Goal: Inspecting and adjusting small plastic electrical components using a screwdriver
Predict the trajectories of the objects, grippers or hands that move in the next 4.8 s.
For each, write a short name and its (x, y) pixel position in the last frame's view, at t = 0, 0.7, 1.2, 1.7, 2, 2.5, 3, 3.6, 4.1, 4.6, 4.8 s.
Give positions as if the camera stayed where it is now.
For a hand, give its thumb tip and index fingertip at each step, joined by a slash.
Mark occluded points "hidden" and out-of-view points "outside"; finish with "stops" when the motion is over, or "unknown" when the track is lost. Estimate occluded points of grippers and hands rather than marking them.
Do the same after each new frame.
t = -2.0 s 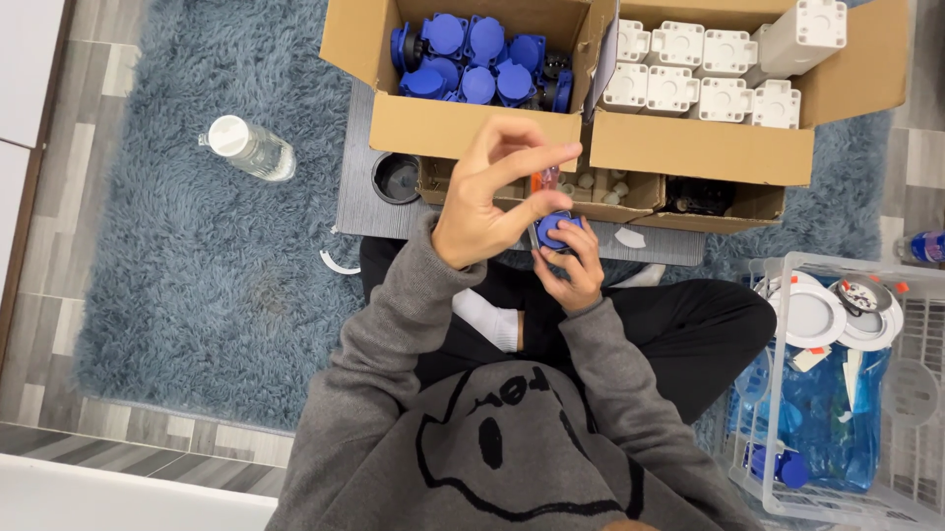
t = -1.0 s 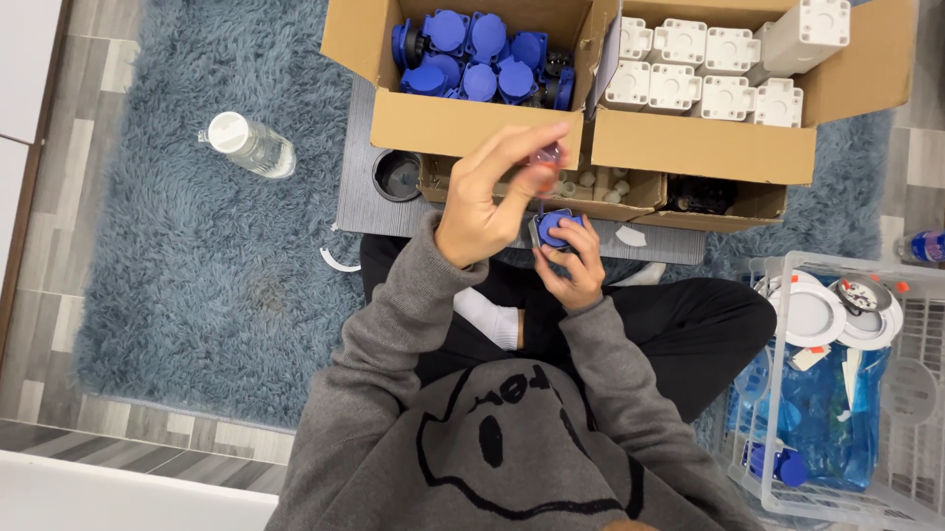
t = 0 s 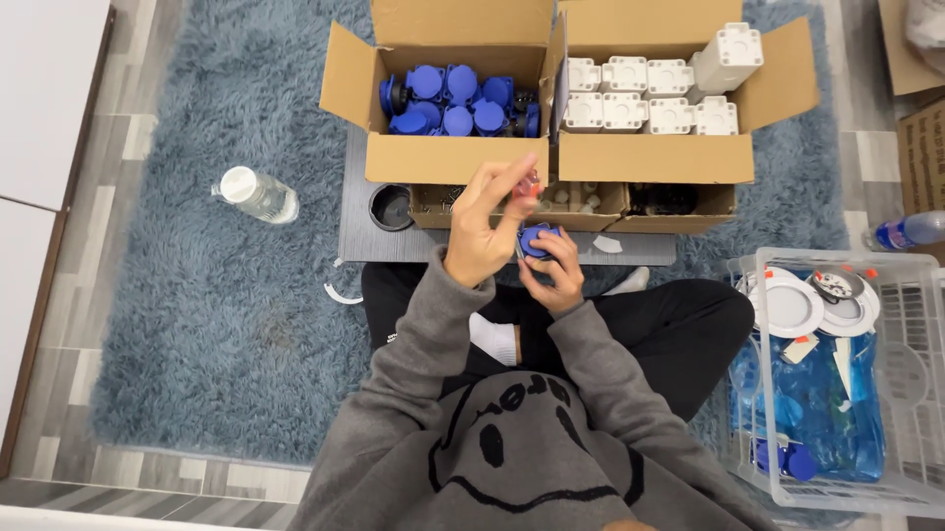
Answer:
screwdriver with clear and orange handle: (527, 192) (530, 205) (532, 209) (525, 212) stops
left hand: (536, 204)/(535, 159) (526, 198)/(537, 159) (531, 205)/(542, 171) (538, 219)/(541, 174) (518, 211)/(539, 176) (519, 202)/(542, 173) (517, 203)/(539, 166) (521, 206)/(538, 171) (509, 206)/(536, 172) (511, 207)/(534, 173) (531, 215)/(532, 171)

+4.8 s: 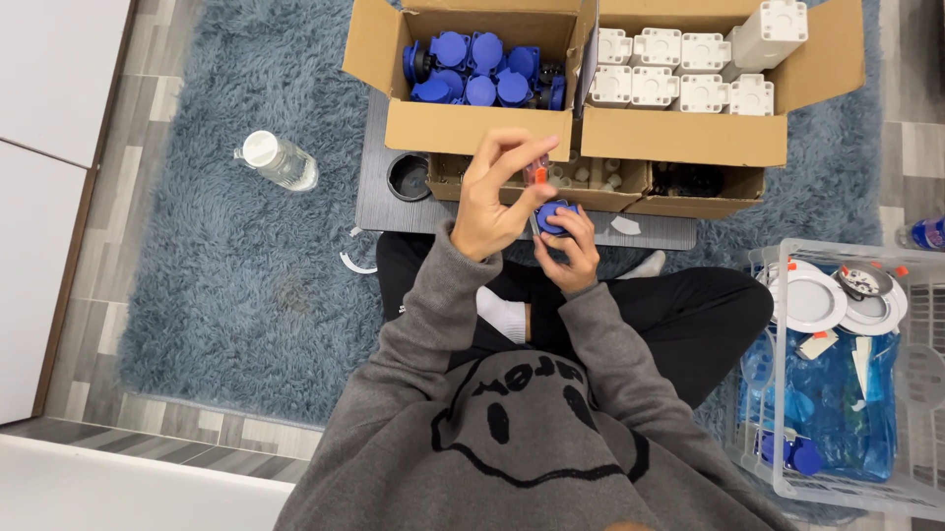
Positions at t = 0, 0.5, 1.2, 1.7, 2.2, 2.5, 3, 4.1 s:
left hand: (549, 183)/(552, 136) (546, 174)/(553, 135) (531, 168)/(550, 135) (524, 165)/(542, 132) (526, 167)/(549, 135) (538, 169)/(547, 130) (537, 168)/(547, 131) (524, 163)/(544, 127)

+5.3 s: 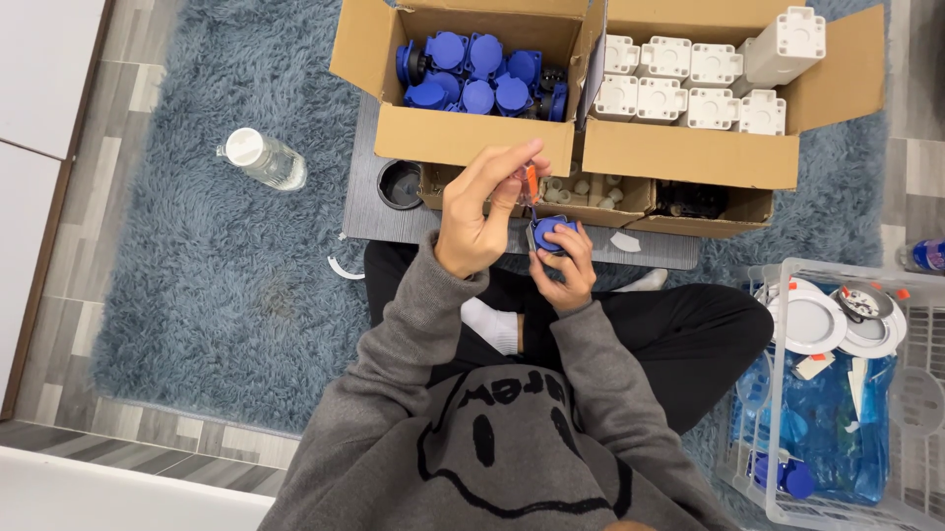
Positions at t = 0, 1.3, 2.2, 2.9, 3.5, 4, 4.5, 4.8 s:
white socket box with blue cap: (549, 236) (551, 234) (550, 233) (551, 248) (531, 299) stops
left hand: (519, 182)/(540, 145) (541, 202)/(529, 148) (534, 301)/(549, 303) (539, 282)/(541, 269) (515, 283)/(535, 265) (534, 309)/(532, 261) (526, 300)/(534, 273) (527, 310)/(533, 273)
right hand: (530, 250)/(538, 252) (531, 250)/(538, 251) (532, 247)/(564, 227) (535, 259)/(578, 227) (525, 324)/(555, 270) (537, 310)/(551, 266) (531, 321)/(545, 272) (549, 307)/(547, 274)

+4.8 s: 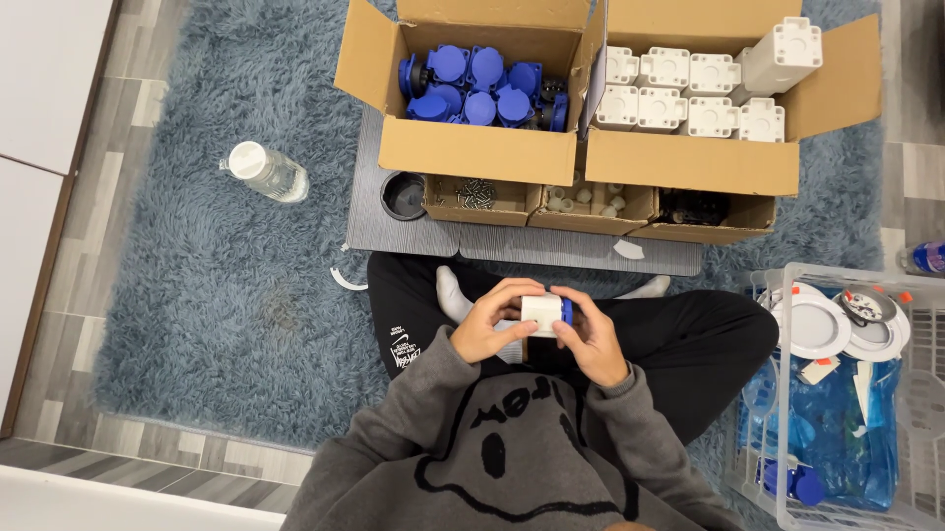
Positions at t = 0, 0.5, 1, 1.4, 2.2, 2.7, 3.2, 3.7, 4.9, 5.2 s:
left hand: (537, 324)/(542, 287) (544, 336)/(544, 288) (538, 315)/(545, 293) (549, 344)/(550, 298) (538, 321)/(541, 290) (544, 335)/(540, 281) (538, 321)/(540, 292) (544, 339)/(544, 303) (540, 332)/(540, 290) (545, 346)/(545, 299)
right hand: (558, 321)/(555, 288) (557, 324)/(557, 285) (537, 341)/(550, 293) (555, 320)/(558, 287) (548, 331)/(557, 286) (547, 325)/(558, 286) (538, 337)/(544, 300) (563, 312)/(554, 285) stops

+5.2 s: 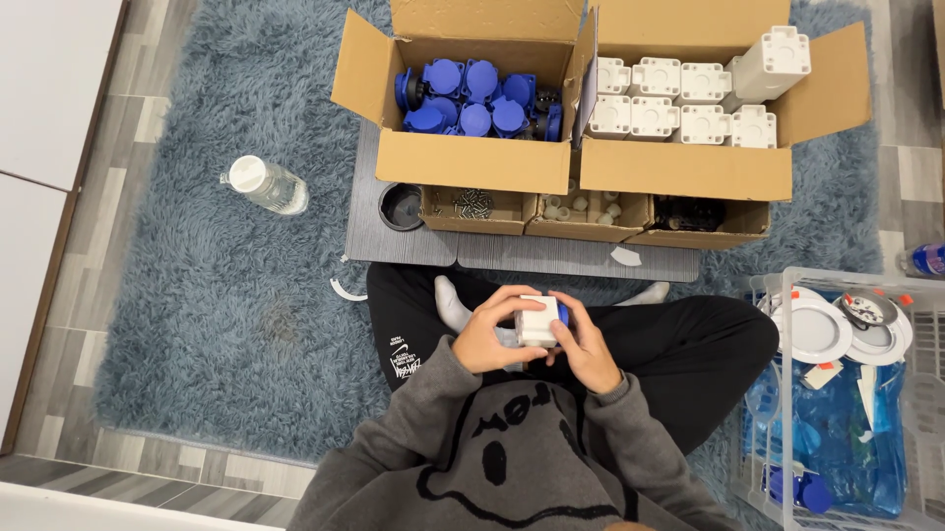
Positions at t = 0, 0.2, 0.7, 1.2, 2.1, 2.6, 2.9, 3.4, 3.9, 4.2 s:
left hand: (545, 354)/(544, 307) (545, 350)/(544, 298) (527, 313)/(535, 296) (540, 343)/(538, 302) (521, 312)/(535, 296) (541, 350)/(540, 298) (544, 358)/(542, 298) (527, 315)/(537, 294) (542, 345)/(542, 301) (544, 351)/(543, 302)
right hand: (559, 322)/(551, 291) (551, 329)/(554, 292) (532, 347)/(537, 311) (561, 322)/(551, 293) (537, 345)/(537, 315) (575, 336)/(556, 287) (561, 334)/(558, 292) (543, 347)/(548, 310) (571, 326)/(559, 286) (555, 336)/(556, 296)

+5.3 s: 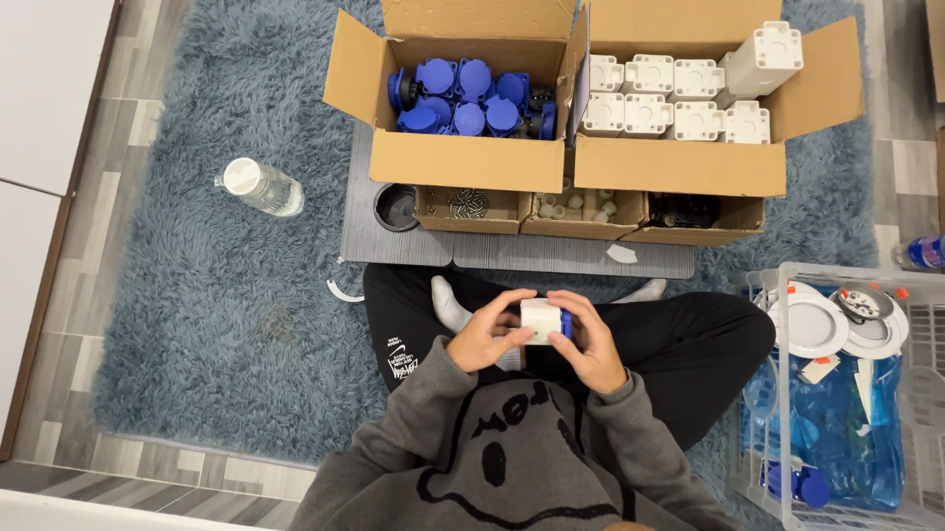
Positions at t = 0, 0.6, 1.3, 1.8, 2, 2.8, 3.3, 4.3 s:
left hand: (532, 335)/(535, 292) (540, 346)/(537, 297) (541, 345)/(541, 303) (530, 325)/(535, 294) (526, 321)/(540, 303) (539, 347)/(536, 294) (529, 321)/(535, 304) (522, 318)/(541, 302)
right hand: (550, 333)/(550, 299) (552, 330)/(557, 292) (563, 325)/(557, 289) (539, 346)/(547, 306) (537, 351)/(542, 317) (544, 339)/(551, 298) (535, 351)/(536, 317) (540, 353)/(545, 316)

